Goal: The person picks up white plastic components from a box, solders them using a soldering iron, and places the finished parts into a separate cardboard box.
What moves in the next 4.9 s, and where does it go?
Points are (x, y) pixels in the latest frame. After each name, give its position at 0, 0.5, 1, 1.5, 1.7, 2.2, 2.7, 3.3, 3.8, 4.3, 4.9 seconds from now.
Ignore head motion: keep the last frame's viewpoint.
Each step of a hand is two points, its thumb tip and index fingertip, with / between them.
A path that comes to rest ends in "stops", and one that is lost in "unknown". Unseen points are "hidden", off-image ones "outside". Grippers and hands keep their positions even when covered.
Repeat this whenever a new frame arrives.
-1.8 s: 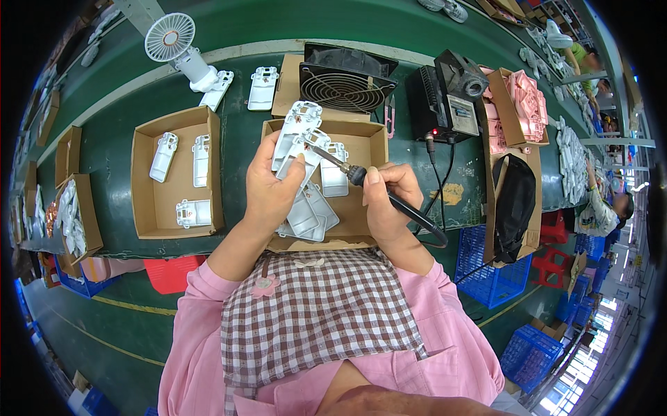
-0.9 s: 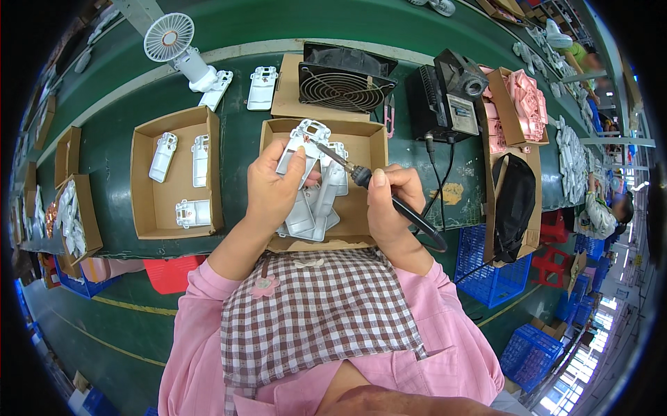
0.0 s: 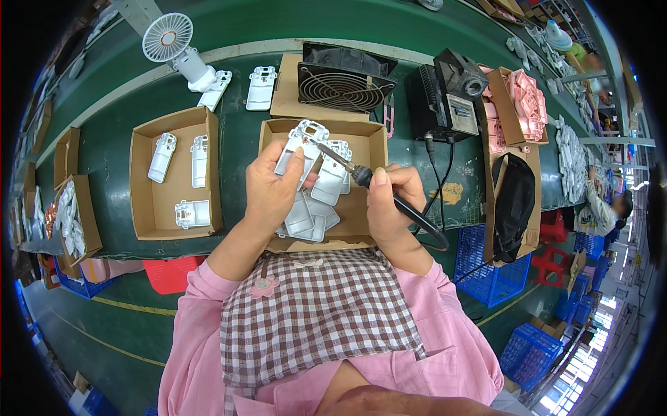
black soldering iron: (365, 179) (370, 180) (374, 180) (377, 178) (376, 176) (375, 178) (375, 177) (375, 178) (387, 181) (373, 182) (360, 174)
white plastic housing: (193, 213) (193, 213) (193, 213) (193, 213) (195, 213) (197, 163) (202, 160) (172, 157) (273, 158) (297, 150) (301, 152)
white plastic housing: (199, 161) (199, 161) (199, 161) (199, 161) (199, 161) (200, 162) (200, 162) (170, 153) (269, 148) (284, 136) (290, 138)
white plastic housing: (163, 157) (163, 157) (163, 157) (163, 157) (163, 157) (163, 157) (163, 157) (167, 152) (270, 144) (284, 126) (288, 127)
left hand: (302, 152)/(309, 151) (305, 155)/(311, 155) (307, 156)/(312, 155) (184, 206)/(158, 207) (192, 217)/(175, 204) (197, 153)/(191, 144) (208, 160)/(202, 157) (168, 163)/(148, 131) (279, 158)/(284, 133) (296, 140)/(290, 123) (300, 145)/(292, 121)

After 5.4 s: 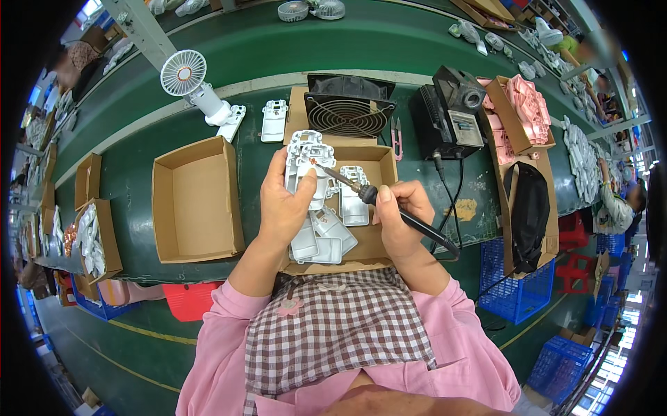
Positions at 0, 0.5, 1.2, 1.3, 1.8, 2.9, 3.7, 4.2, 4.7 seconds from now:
white plastic housing: (315, 178) (314, 178) (319, 180) (319, 180) (319, 180) (340, 205) stops
white plastic housing: (302, 165) (302, 165) (306, 168) (306, 168) (307, 168) (310, 178) (311, 179) (315, 182) (316, 183)
left hand: (313, 173)/(305, 151) (312, 173)/(306, 151) (316, 177)/(311, 155) (317, 177)/(311, 154) (317, 177)/(310, 154) (310, 169)/(312, 157) (311, 169)/(312, 157) (312, 169)/(316, 161) (316, 174)/(318, 163)

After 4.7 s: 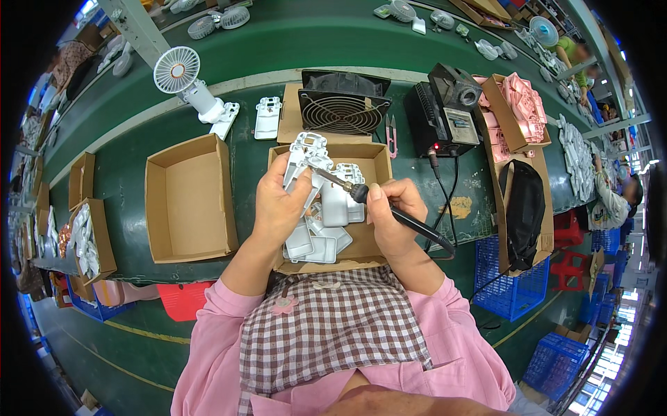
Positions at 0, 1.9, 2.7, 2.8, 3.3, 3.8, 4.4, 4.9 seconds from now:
black soldering iron: (362, 193) (362, 192) (363, 191) (364, 191) (376, 192) (369, 187) (387, 190) (385, 189)
shallow cardboard tray: (191, 201) (191, 201) (191, 201) (191, 201) (191, 201) (190, 204) (119, 175) (109, 157)
white plastic housing: (300, 158) (305, 171) (310, 173) (311, 173) (310, 193) (299, 186) stops
left hand: (310, 172)/(312, 161) (308, 167)/(315, 162) (313, 172)/(318, 167) (313, 172)/(318, 166) (300, 203)/(294, 183) (232, 236)/(220, 230) (146, 199)/(140, 198) (76, 221)/(69, 229)

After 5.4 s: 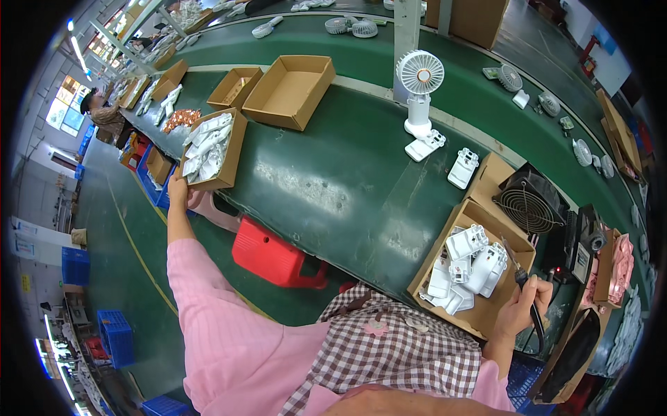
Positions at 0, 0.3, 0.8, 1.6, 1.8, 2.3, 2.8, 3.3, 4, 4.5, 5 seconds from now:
cardboard box full of white parts: (212, 149) (219, 177) (340, 189) (384, 188) stops
stack of white plastic housings: hidden hidden hidden (328, 175) (324, 168) (356, 138) (353, 138) (344, 151) (343, 177) (341, 179) (366, 229)
left hand: (182, 178)/(184, 176) (192, 215)/(194, 211) (302, 235)/(290, 221) (314, 176)/(338, 162) (317, 159)/(330, 153) (363, 139)/(359, 123) (357, 143)/(347, 128) (348, 158)/(326, 140) (348, 181)/(322, 171) (350, 182)/(325, 155) (364, 238)/(353, 208)

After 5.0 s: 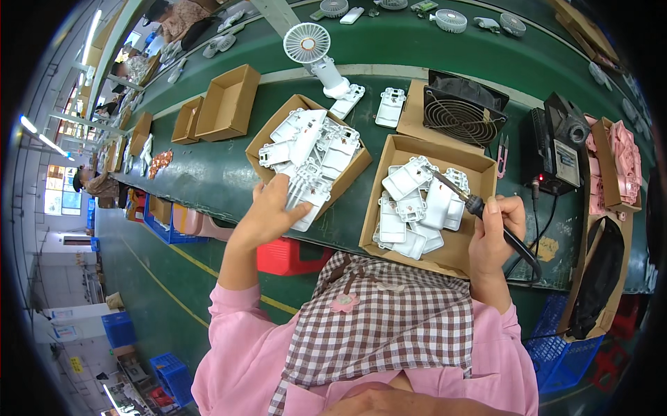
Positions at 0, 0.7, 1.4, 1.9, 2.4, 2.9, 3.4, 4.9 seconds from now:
stack of white plastic housings: (306, 198) (274, 183) (411, 154) (412, 154) (411, 154) (414, 155) hidden (410, 148)
left hand: (305, 206)/(291, 184) (287, 200)/(288, 166) (427, 175)/(406, 138) stops
right hand: (490, 200)/(493, 213) (493, 202)/(497, 213) (484, 208)/(492, 213) (479, 198)/(486, 209) stops

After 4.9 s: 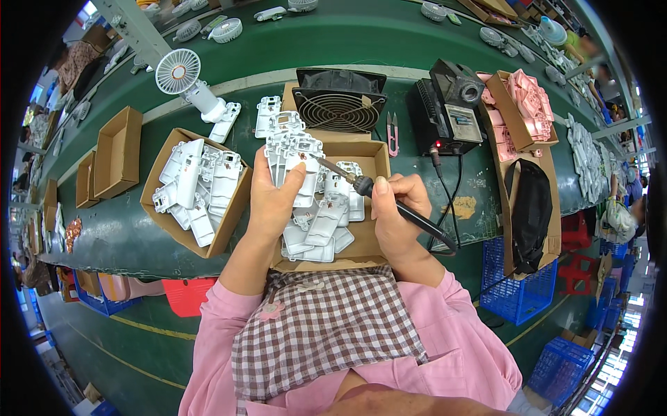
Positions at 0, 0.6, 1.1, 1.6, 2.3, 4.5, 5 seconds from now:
left hand: (301, 166)/(285, 145) (303, 168)/(284, 143) (304, 169)/(285, 144) (308, 172)/(289, 147) (312, 173)/(293, 144) (306, 170)/(297, 152) (311, 175)/(301, 153)
right hand: (375, 185)/(384, 193) (369, 182)/(379, 194) (372, 183)/(382, 193) (370, 183)/(380, 193) (388, 185)/(395, 195) (365, 185)/(376, 193) (380, 187)/(390, 195)

